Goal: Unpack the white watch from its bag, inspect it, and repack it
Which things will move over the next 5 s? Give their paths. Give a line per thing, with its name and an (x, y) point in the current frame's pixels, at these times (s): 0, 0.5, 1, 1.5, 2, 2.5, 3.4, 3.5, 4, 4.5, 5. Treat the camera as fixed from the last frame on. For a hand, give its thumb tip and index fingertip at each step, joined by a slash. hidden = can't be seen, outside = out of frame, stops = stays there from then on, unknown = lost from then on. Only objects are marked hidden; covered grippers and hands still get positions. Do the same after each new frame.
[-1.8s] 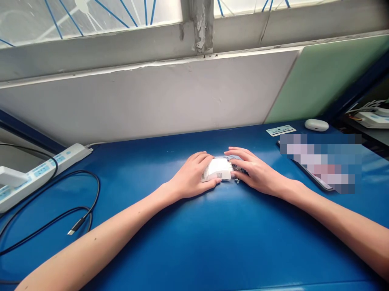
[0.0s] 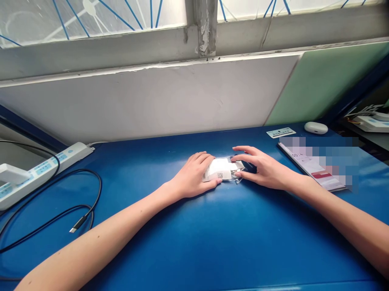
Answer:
white wristwatch: (238, 166) (241, 164) (240, 162) (234, 150) (233, 153) (231, 159) (219, 139) (217, 140) (216, 152) stops
left hand: (221, 181)/(218, 164) (221, 181)/(218, 164) (222, 181)/(218, 164) (220, 179)/(214, 161) (219, 182)/(214, 162) (218, 180)/(213, 150) (223, 156)/(229, 167) (227, 154)/(236, 166) (226, 157)/(239, 170) (226, 162)/(239, 174) (225, 161)/(237, 174)
right hand: (237, 174)/(231, 162) (240, 172)/(235, 163) (239, 168)/(232, 162) (247, 155)/(240, 147) (245, 156)/(238, 151) (243, 160)/(235, 154) (215, 133)/(217, 135) (222, 123)/(221, 138) (210, 135)/(198, 136) (215, 127)/(196, 140) (215, 126)/(197, 138)

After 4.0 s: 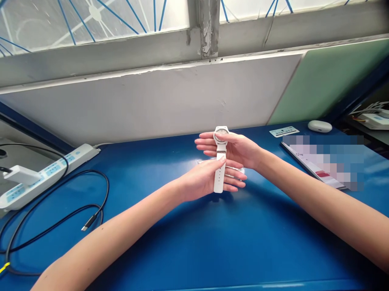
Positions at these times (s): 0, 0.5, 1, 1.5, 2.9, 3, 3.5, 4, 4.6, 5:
right hand: (214, 135)/(202, 136) (219, 127)/(201, 140) (219, 126)/(201, 138) (220, 124)/(201, 138) (218, 125)/(203, 134) (222, 124)/(204, 133) (220, 122)/(215, 126) (212, 134)/(202, 140) (216, 133)/(205, 136) (216, 130)/(204, 138)

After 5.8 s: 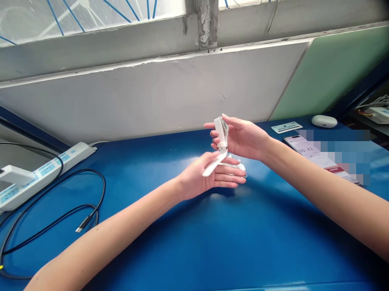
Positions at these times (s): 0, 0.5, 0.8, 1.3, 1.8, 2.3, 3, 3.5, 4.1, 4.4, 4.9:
white wristwatch: (222, 145) (223, 136) (219, 139) (217, 147) (219, 155) (221, 151) (222, 149) (223, 148) (208, 139) (221, 153) (241, 156)
clear plastic bag with white label: (233, 167) (233, 167) (233, 167) (233, 167) (233, 167) (233, 167) (233, 167) (233, 167) (233, 167) (233, 167) (222, 166)
left hand: (222, 150)/(240, 164) (215, 145)/(234, 152) (226, 154)/(228, 152) (223, 149)/(232, 159) (229, 152)/(235, 165) (231, 155)/(239, 166) (231, 154)/(241, 165) (229, 152)/(240, 164) (212, 144)/(213, 150) (219, 156)/(224, 154) (225, 179)/(221, 158)
right hand: (221, 116)/(208, 124) (223, 112)/(213, 116) (218, 118)/(207, 126) (211, 131)/(205, 132) (208, 140)/(200, 137) (212, 140)/(202, 131) (229, 102)/(202, 134) (234, 97)/(200, 128) (212, 127)/(203, 129) (233, 157)/(219, 150) (256, 163)/(245, 156)

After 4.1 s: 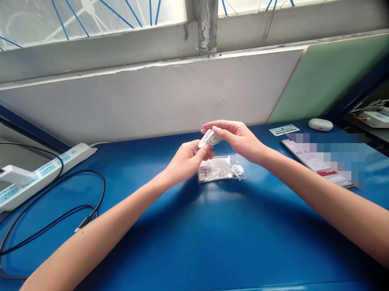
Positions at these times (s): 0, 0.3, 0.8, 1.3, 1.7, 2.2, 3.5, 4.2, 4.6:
white wristwatch: (208, 141) (221, 154) (240, 158) (244, 160) (237, 165) (236, 166) hidden hidden hidden
left hand: (212, 145)/(213, 151) (218, 157)/(224, 155) (225, 180)/(220, 159) (224, 177)/(221, 160) (225, 179)/(221, 160) (225, 179)/(221, 161) (230, 185)/(224, 161) stops
right hand: (212, 129)/(204, 130) (232, 158)/(219, 151) (255, 165)/(244, 157) (257, 166)/(246, 162) (252, 172)/(236, 168) (251, 174)/(239, 171) (246, 179)/(237, 171) (245, 178)/(235, 167) (244, 178)/(233, 172)

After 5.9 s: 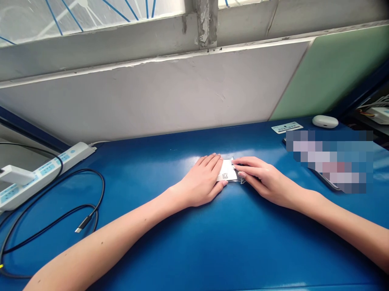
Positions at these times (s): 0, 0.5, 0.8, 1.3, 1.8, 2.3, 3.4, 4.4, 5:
white wristwatch: hidden hidden hidden hidden hidden (244, 154) (240, 181) (233, 173) (231, 171)
clear plastic bag with white label: (227, 170) (227, 170) (226, 170) (226, 170) (231, 172) (240, 161) (241, 181) (233, 174) (231, 172)
left hand: (228, 183)/(225, 162) (227, 182)/(225, 162) (228, 181)/(227, 161) (229, 184)/(225, 161) (229, 184)/(233, 164) (230, 184)/(226, 157) (234, 204)/(234, 163) (230, 199)/(225, 158) (228, 195)/(223, 154)
right hand: (242, 174)/(230, 169) (236, 187)/(226, 168) (234, 183)/(224, 173) (237, 175)/(223, 161) (246, 166)/(234, 164) (261, 149)/(258, 151) (242, 184)/(231, 158) (246, 193)/(232, 152) (244, 189)/(233, 150)

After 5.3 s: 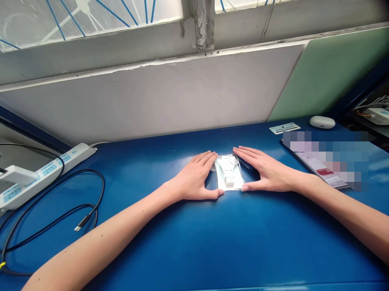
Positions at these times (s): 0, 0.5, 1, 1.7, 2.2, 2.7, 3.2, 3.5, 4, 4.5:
left hand: (223, 194)/(220, 156) (226, 194)/(215, 153) (226, 194)/(216, 155) (224, 189)/(216, 153) (208, 170)/(213, 158) (212, 167)/(210, 160) (221, 184)/(214, 159) (221, 182)/(213, 157) stops
right hand: (242, 190)/(232, 151) (242, 188)/(233, 151) (241, 187)/(233, 151) (242, 171)/(235, 152) (244, 167)/(236, 158) (242, 176)/(233, 153) (241, 177)/(235, 155) stops

